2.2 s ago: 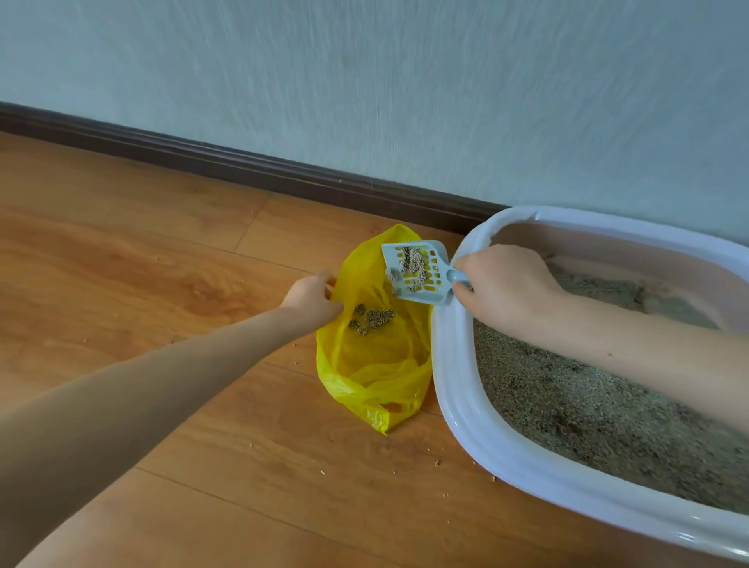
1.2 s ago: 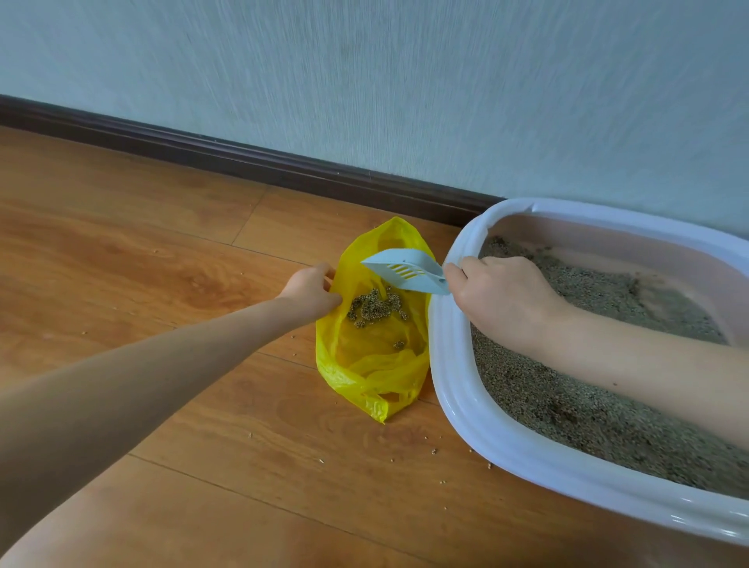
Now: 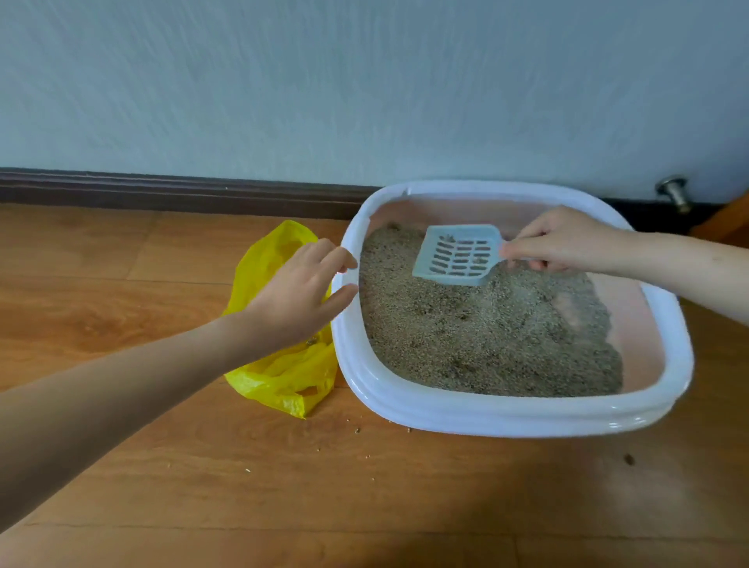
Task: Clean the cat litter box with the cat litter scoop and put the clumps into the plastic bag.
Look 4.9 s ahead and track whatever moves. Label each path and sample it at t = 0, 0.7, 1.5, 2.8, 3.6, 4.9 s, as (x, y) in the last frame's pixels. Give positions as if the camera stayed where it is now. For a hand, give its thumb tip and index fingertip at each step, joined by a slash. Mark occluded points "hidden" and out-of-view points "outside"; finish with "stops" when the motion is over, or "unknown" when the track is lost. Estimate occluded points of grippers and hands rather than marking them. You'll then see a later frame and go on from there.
light blue slotted litter scoop: (465, 254) (557, 349) (618, 302) (488, 310) (418, 322) (449, 314)
left hand: (356, 284)/(352, 270) (384, 324)/(375, 323) (383, 323)/(375, 324) (382, 322)/(380, 320) (382, 322)/(383, 308) (382, 321)/(382, 290)
right hand: (497, 254)/(510, 271) (564, 332)/(613, 325) (629, 276)/(659, 271) (494, 301)/(533, 307) (419, 312)/(441, 333) (480, 308)/(498, 337)

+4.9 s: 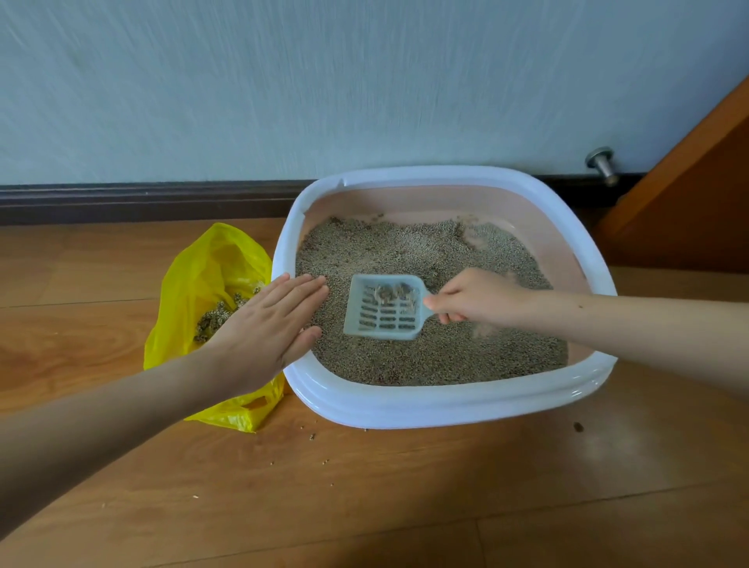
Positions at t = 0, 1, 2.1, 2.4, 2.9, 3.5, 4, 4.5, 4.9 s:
light blue slotted litter scoop: (392, 307) (391, 298) (215, 271) (216, 271) (221, 236) (495, 259) (436, 276) (394, 264) (397, 264)
left hand: (321, 323)/(323, 288) (321, 325)/(322, 296) (313, 332)/(304, 334) (313, 333)/(304, 332) (315, 333)/(306, 333) (332, 336)/(311, 347) (310, 335)/(319, 322) (309, 334)/(310, 331) (311, 334)/(314, 329)
right hand: (422, 297)/(442, 325) (420, 288)/(442, 315) (225, 243)/(262, 245) (276, 260)/(273, 255) (245, 220)/(286, 237) (514, 241)/(548, 251) (445, 267)/(466, 285) (418, 266)/(427, 283) (425, 267)/(434, 285)

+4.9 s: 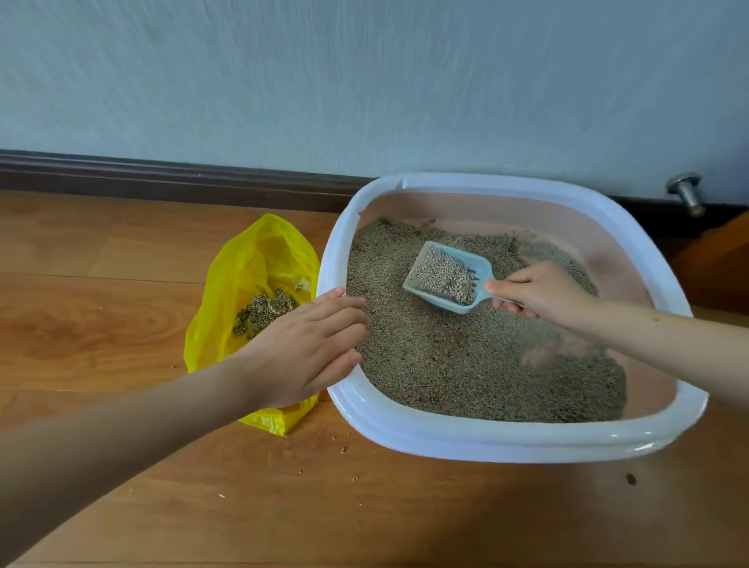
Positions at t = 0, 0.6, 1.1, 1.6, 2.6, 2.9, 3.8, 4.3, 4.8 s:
light blue slotted litter scoop: (453, 279) (477, 270) (470, 283) (454, 268) (264, 235) (252, 269) (250, 266) (254, 298) (267, 268)
left hand: (362, 347)/(361, 339) (361, 348)/(361, 341) (363, 334)/(361, 320) (365, 274)/(355, 231) (355, 297)/(337, 240) (350, 313)/(341, 262) (356, 320)/(341, 252) unknown
right hand: (484, 286)/(490, 306) (507, 282)/(513, 304) (502, 294)/(512, 321) (482, 284)/(490, 308) (305, 235)/(333, 239) (278, 243)/(296, 243) (322, 225)/(315, 240) (313, 263)/(297, 268) (340, 232)/(327, 241)

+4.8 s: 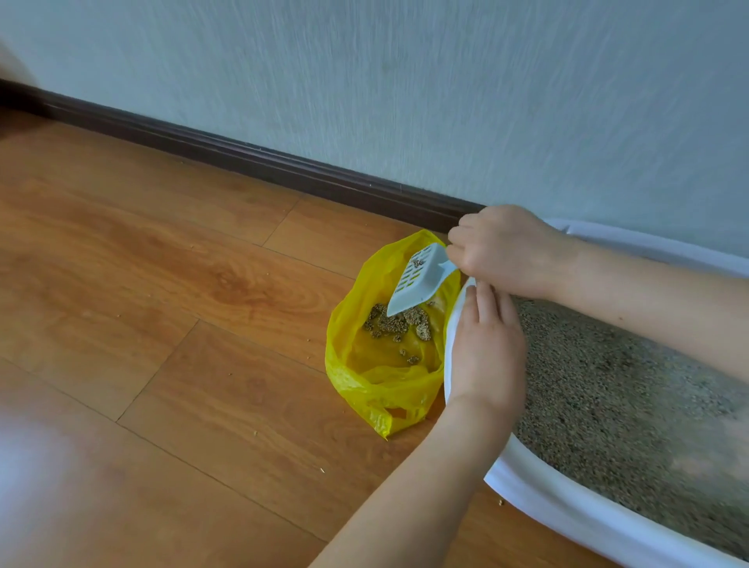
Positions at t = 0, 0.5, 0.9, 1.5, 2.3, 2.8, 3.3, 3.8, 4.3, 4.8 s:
light blue slotted litter scoop: (423, 278) (649, 304) (646, 377) (623, 352) (554, 296) (656, 296) (707, 309) (738, 333) outside outside
left hand: (500, 354)/(494, 284) (488, 332)/(491, 270) (517, 322)/(525, 273) (507, 317)/(515, 274) (494, 312)/(515, 277) (499, 320)/(514, 282) (537, 331)/(528, 284) stops
right hand: (500, 262)/(490, 266) (741, 331)/(736, 314) (693, 390)/(715, 430) (666, 388)/(671, 417) (575, 325)/(577, 353) (723, 302)/(730, 315) outside outside outside outside

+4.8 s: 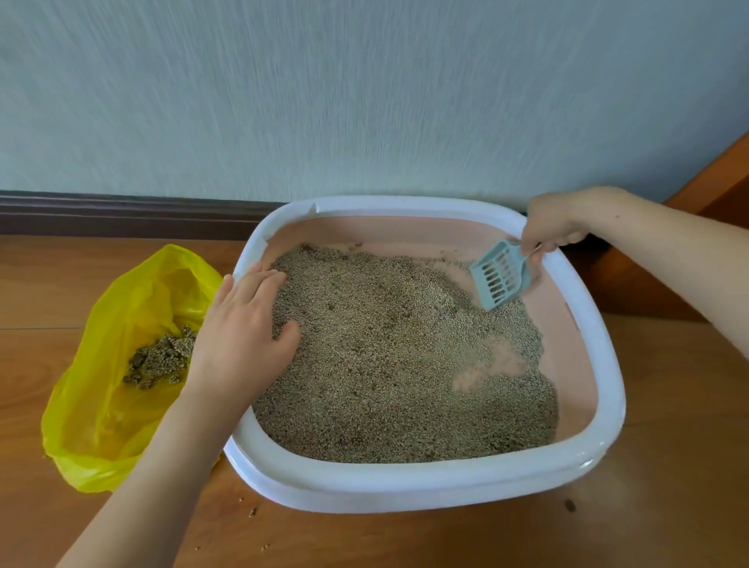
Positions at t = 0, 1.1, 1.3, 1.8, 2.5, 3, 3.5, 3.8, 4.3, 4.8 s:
light blue slotted litter scoop: (502, 273) (374, 319) (355, 328) (329, 337) (348, 345) (353, 341) (352, 327) (350, 343) (358, 359) (352, 281)
left hand: (292, 319)/(279, 275) (286, 322)/(277, 277) (283, 322)/(277, 277) (253, 322)/(274, 269) (244, 331)/(273, 271) (245, 331)/(273, 273) (245, 331)/(273, 272) (245, 330)/(273, 271) (243, 330)/(273, 271) (244, 326)/(255, 270)
right hand: (527, 256)/(537, 258) (386, 315)/(399, 327) (360, 326)/(383, 339) (330, 332)/(351, 347) (383, 335)/(404, 358) (392, 336)/(410, 361) (391, 324)/(409, 349) (388, 337)/(411, 362) (397, 345)/(421, 369) (397, 279)/(421, 310)

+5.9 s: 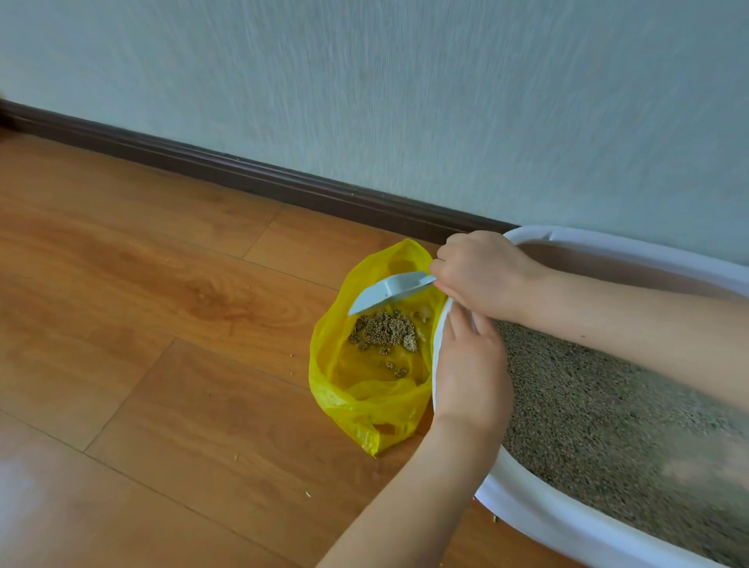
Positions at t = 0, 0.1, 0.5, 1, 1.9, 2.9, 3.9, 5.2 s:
light blue slotted litter scoop: (393, 292) (399, 294) (481, 219) (689, 364) (548, 308) (590, 335) (583, 362) (442, 276)
left hand: (476, 359)/(468, 289) (475, 359)/(468, 287) (476, 354)/(473, 287) (487, 316)/(511, 277) (473, 307)/(496, 254) (474, 305)/(494, 255) (475, 305)/(495, 255) (337, 324)/(325, 290)
right hand: (449, 280)/(454, 281) (434, 274)/(444, 278) (522, 242)/(527, 264) (747, 360)/outside (557, 305)/(589, 326) (641, 344)/(642, 374) (637, 378)/(645, 410) (486, 285)/(501, 321)

